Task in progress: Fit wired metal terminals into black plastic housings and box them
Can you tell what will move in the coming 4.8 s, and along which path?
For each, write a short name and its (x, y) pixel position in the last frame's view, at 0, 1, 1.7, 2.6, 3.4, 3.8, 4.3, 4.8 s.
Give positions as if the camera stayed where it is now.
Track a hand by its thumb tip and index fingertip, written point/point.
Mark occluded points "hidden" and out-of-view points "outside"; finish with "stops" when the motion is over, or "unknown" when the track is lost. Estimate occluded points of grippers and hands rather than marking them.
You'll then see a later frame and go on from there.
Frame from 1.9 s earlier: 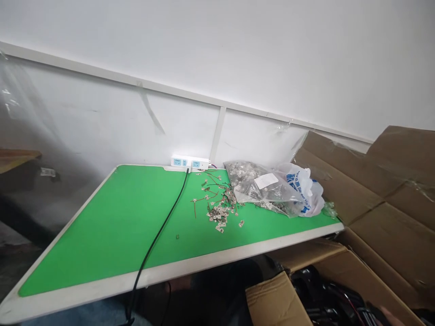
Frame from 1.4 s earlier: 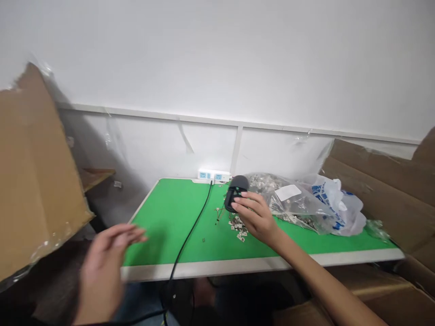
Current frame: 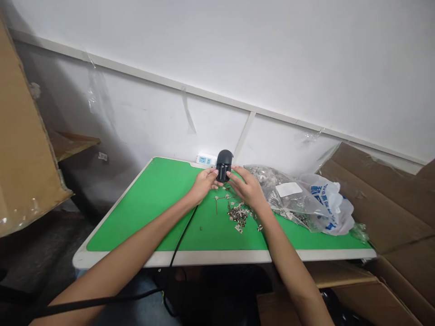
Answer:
black plastic housing: (224, 166) (220, 169) (224, 171) (226, 166) (225, 163) (226, 163) (241, 175) (240, 174)
left hand: (221, 170)/(220, 172) (222, 174)/(214, 172) (226, 179)/(220, 174) (228, 185)/(221, 172) (230, 183)/(221, 170) (231, 182)/(222, 170) (237, 196)/(238, 182) (234, 198)/(234, 184)
right hand: (231, 183)/(226, 176) (230, 188)/(225, 189) (228, 185)/(224, 187) (227, 186)/(223, 185) (227, 184)/(226, 180) (229, 185)/(237, 168) (236, 173)/(227, 175) (231, 177)/(225, 176)

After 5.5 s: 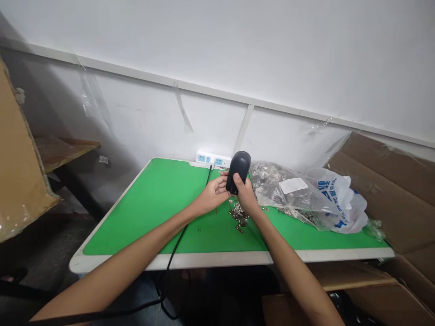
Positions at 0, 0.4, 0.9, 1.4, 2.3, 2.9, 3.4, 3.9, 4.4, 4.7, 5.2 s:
black plastic housing: (239, 171) (234, 174) (234, 173) (220, 163) (216, 163) (208, 160) (211, 156) (209, 162) (218, 169) (221, 172) (223, 173)
red and black wire with metal terminals: (215, 201) (215, 201) (215, 201) (215, 201) (215, 201) (215, 201) (215, 190) (229, 175) (231, 177) (227, 188) (226, 189)
left hand: (236, 194)/(237, 181) (237, 198)/(236, 182) (238, 199)/(235, 183) (227, 183)/(221, 170) (223, 179)/(215, 170) (219, 174)/(211, 170) (216, 166)/(211, 170) (204, 161)/(213, 171) (212, 164)/(221, 177) (218, 168)/(222, 179) (221, 171)/(224, 175)
right hand: (234, 173)/(222, 175) (240, 171)/(219, 177) (239, 172)/(222, 177) (242, 169)/(238, 169) (224, 196)/(222, 196) (227, 197)/(228, 194) (227, 192)/(229, 194) (237, 178)/(235, 177) (238, 174)/(234, 174) (230, 177)/(229, 174) (227, 178)/(224, 181)

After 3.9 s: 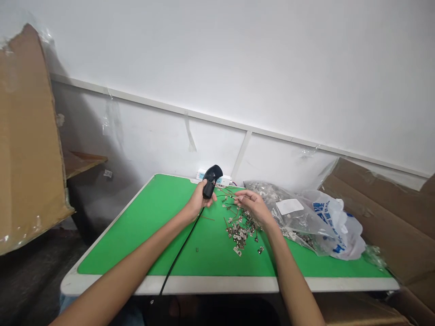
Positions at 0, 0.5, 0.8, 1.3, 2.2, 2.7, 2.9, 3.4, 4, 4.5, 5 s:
black plastic housing: (211, 180) (219, 188) (222, 191) (224, 192) (231, 201) (232, 208) (232, 208) (232, 209) (231, 204) stops
red and black wire with metal terminals: (232, 195) (233, 197) (228, 207) (227, 208) (242, 206) hidden hidden hidden (245, 215) stops
left hand: (207, 179)/(215, 189) (215, 182)/(222, 196) (220, 187)/(223, 198) (223, 190)/(225, 194) (230, 217)/(233, 192) (232, 221)/(239, 198) (232, 222)/(239, 199) (231, 223)/(240, 200) (233, 218)/(235, 197) (234, 215)/(232, 194) (234, 214)/(235, 193)
right hand: (237, 197)/(236, 196) (238, 193)/(235, 193) (230, 196)/(230, 193) (228, 197)/(225, 199) (233, 198)/(232, 200) (233, 208)/(232, 207) (233, 210)/(232, 209) (234, 206)/(233, 206) (234, 200)/(235, 197) (234, 202)/(234, 198) (232, 199)/(232, 200)

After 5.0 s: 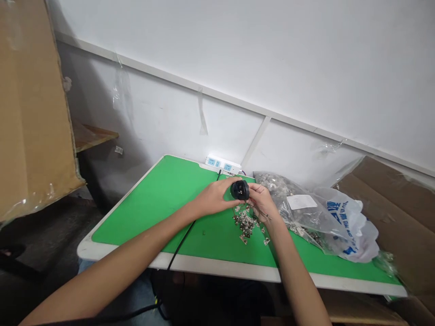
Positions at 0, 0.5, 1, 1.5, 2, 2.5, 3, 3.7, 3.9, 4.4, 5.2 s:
red and black wire with metal terminals: (256, 206) (256, 202) (252, 199) (248, 194) (248, 184) (249, 183) (250, 183) (251, 197) (251, 201) (253, 209) (248, 206)

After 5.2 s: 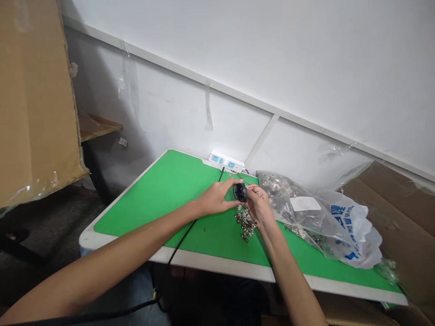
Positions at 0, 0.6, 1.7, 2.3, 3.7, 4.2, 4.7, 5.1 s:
black plastic housing: (240, 192) (241, 192) (239, 194) (241, 190) (246, 199) (245, 202) (248, 205) (254, 210)
red and black wire with metal terminals: (251, 205) (253, 206) (250, 204) hidden (248, 215) (244, 220) (251, 222) (262, 228)
left hand: (241, 203)/(244, 183) (242, 203)/(247, 182) (243, 207)/(245, 185) (240, 201)/(244, 183) (240, 204)/(249, 196) (240, 206)/(252, 202) (239, 214)/(256, 201) (240, 211)/(261, 202)
right hand: (243, 187)/(245, 191) (243, 188)/(244, 189) (243, 189)/(245, 192) (244, 186)/(254, 178) unknown

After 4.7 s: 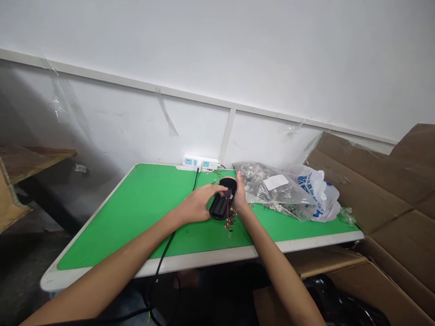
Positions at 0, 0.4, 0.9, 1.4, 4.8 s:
black plastic housing: (223, 199) (229, 202) (223, 190) (210, 175) hidden
red and black wire with metal terminals: (228, 214) (238, 216) hidden hidden hidden
left hand: (217, 209)/(229, 193) (216, 206)/(234, 193) (222, 195)/(225, 187) (194, 167)/(206, 172) (251, 208)/(255, 193)
right hand: (238, 171)/(222, 181) (237, 170)/(225, 186) (231, 170)/(221, 184) (221, 176)/(222, 179) unknown

